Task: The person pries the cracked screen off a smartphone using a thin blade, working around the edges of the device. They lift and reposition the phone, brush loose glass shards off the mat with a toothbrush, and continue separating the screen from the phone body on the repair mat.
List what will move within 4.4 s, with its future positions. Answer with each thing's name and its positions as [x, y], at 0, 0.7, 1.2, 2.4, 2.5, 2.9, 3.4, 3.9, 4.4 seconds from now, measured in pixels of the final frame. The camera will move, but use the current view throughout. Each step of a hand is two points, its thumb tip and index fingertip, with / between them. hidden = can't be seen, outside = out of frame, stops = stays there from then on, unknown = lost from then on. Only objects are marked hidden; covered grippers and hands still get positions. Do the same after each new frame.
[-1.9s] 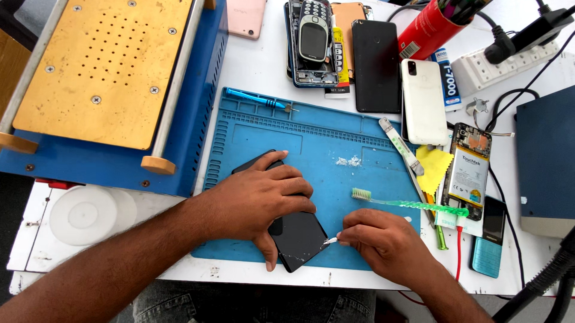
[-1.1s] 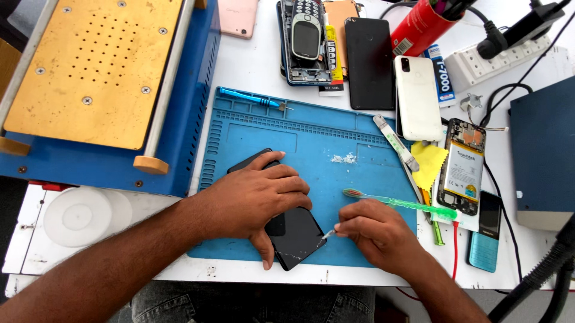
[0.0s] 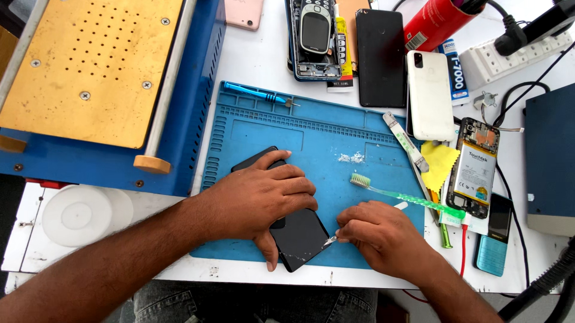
black smartphone with cracked screen: [288, 223] [289, 219] [289, 219] [293, 215] [294, 215] [294, 218] [302, 217] [290, 218] [290, 217]
thin metal scalpel blade: [365, 223] [362, 222] [362, 219] [367, 234] [366, 224] hidden hidden hidden [391, 207]
green toothbrush: [408, 197] [408, 197] [408, 197] [408, 197] [408, 197] [401, 173] [416, 185] stops
left hand: [266, 276]/[313, 207] [265, 274]/[314, 197] [266, 272]/[309, 195] [274, 266]/[320, 190] [274, 266]/[320, 190] [267, 270]/[318, 196] [299, 253]/[318, 192] [310, 187]/[303, 173] [301, 207]/[325, 167]
right hand: [348, 240]/[346, 238] [340, 233]/[343, 233] [342, 230]/[338, 227] [347, 246]/[345, 237] [344, 235]/[342, 225] [370, 165]/[371, 161] [382, 170]/[385, 167] [374, 205]/[392, 196] [378, 205]/[381, 196]

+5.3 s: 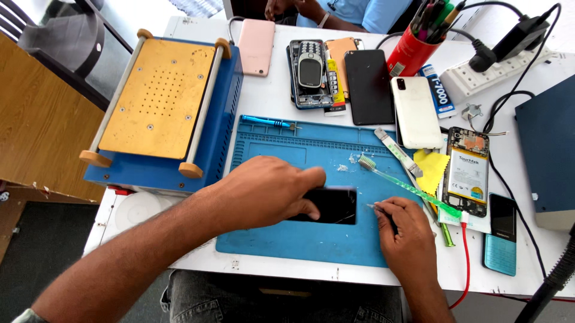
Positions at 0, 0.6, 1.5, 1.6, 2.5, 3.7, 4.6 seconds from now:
black smartphone with cracked screen: [319, 204] [319, 237] [325, 245] [325, 252] [319, 256] [321, 251] [324, 252]
thin metal scalpel blade: [382, 209] hidden hidden hidden [400, 218] stops
left hand: [314, 220]/[305, 194] [329, 214]/[326, 209] [340, 230]/[332, 224] [341, 228]/[335, 226] [336, 224]/[337, 230] [340, 235]/[334, 223] [338, 221]/[337, 224]
right hand: [376, 213]/[378, 205] [399, 224]/[397, 203] [391, 215]/[383, 232] [403, 218]/[384, 225] [404, 244]/[386, 231] [384, 232]/[380, 227] [385, 254]/[385, 220]

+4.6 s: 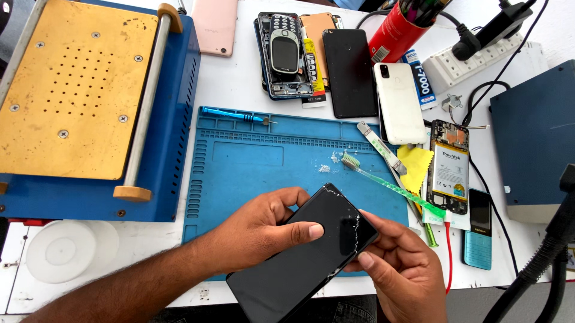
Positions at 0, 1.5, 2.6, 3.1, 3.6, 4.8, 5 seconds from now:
black smartphone with cracked screen: [302, 255] [302, 251] [326, 189] [330, 199] [328, 198] [325, 217] [336, 208]
left hand: [318, 225]/[315, 225] [318, 223]/[311, 221] [295, 173]/[316, 151] [305, 190]/[316, 154] [308, 189]/[315, 153] [283, 164]/[297, 147] [277, 153]/[300, 160]
right hand: [365, 252]/[363, 216] [351, 252]/[361, 204] [342, 239]/[345, 198] [343, 243]/[341, 205] [346, 244]/[340, 209] [356, 271]/[366, 219] [378, 241]/[378, 210]

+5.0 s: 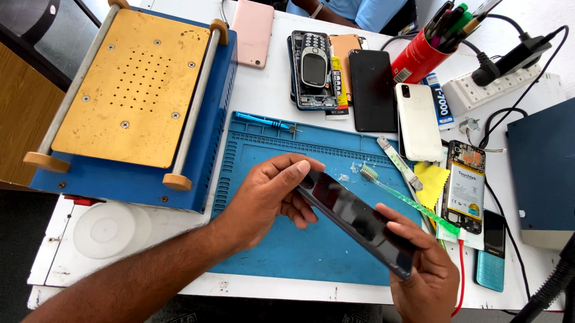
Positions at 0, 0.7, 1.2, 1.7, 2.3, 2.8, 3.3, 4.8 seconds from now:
black smartphone with cracked screen: [353, 221] [367, 211] [337, 184] [294, 179] [313, 188] [315, 181] [291, 161] [284, 169]
left hand: [301, 163]/[320, 171] [295, 156]/[327, 176] [318, 197]/[332, 148] [258, 129]/[314, 143] [313, 169]/[317, 123] [301, 218]/[308, 114] [312, 175]/[288, 105] [259, 133]/[301, 139]
right hand: [392, 256]/[393, 226] [426, 230]/[397, 225] [382, 224]/[359, 216] [334, 234]/[326, 237] [329, 248]/[337, 218] [318, 236]/[349, 189] [361, 247]/[353, 232] [375, 253]/[357, 236]

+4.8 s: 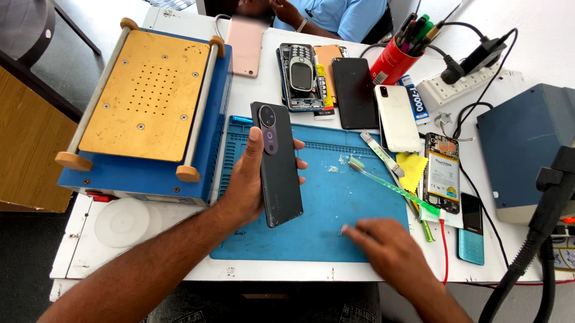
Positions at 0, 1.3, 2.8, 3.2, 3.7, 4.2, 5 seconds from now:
black smartphone with cracked screen: [278, 164] [278, 163] [296, 164] [302, 166] [310, 178] [301, 170] [296, 169]
thin metal scalpel blade: hidden [364, 206] [391, 210] stops
left hand: [254, 132]/[292, 138] [247, 130]/[294, 136] [292, 162]/[296, 123] [304, 172]/[301, 124] [297, 213]/[312, 136] [293, 212]/[301, 125] [299, 196]/[293, 133]
right hand: [367, 241]/[349, 226] [382, 221]/[369, 206] [291, 213]/[303, 180] [290, 219]/[300, 176] [301, 211]/[301, 175] [278, 216]/[289, 173] [306, 220]/[329, 181]

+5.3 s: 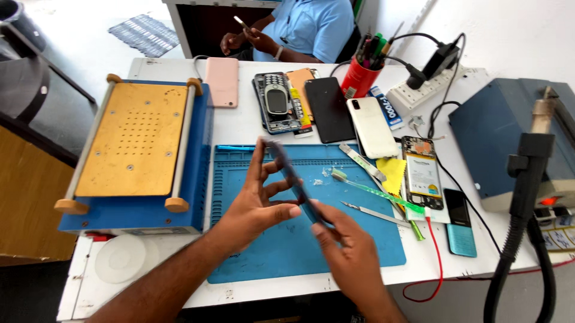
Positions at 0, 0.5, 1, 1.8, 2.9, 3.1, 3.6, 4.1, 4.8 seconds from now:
black smartphone with cracked screen: [296, 187] [315, 188] [351, 177] [327, 180] [253, 161] [256, 157] [256, 151] [259, 149] [253, 153]
yellow cloth: [391, 175] [391, 175] [391, 175] [391, 175] [392, 171] [397, 160] [329, 224] [278, 222] [261, 219]
left hand: [294, 206]/[265, 144] [285, 180]/[287, 157] [284, 190]/[277, 142] [291, 186]/[298, 164] [230, 148]/[250, 136] [232, 144]/[251, 133] [231, 139]/[252, 127] [231, 137]/[252, 125] [227, 141]/[249, 131]
right hand: [315, 227]/[318, 201] [353, 212]/[340, 202] [388, 203]/[383, 189] [364, 206]/[354, 190] [397, 173]/[398, 166] [412, 163]/[417, 163] [331, 230]/[330, 224] [295, 229]/[279, 219] [276, 226]/[264, 219]

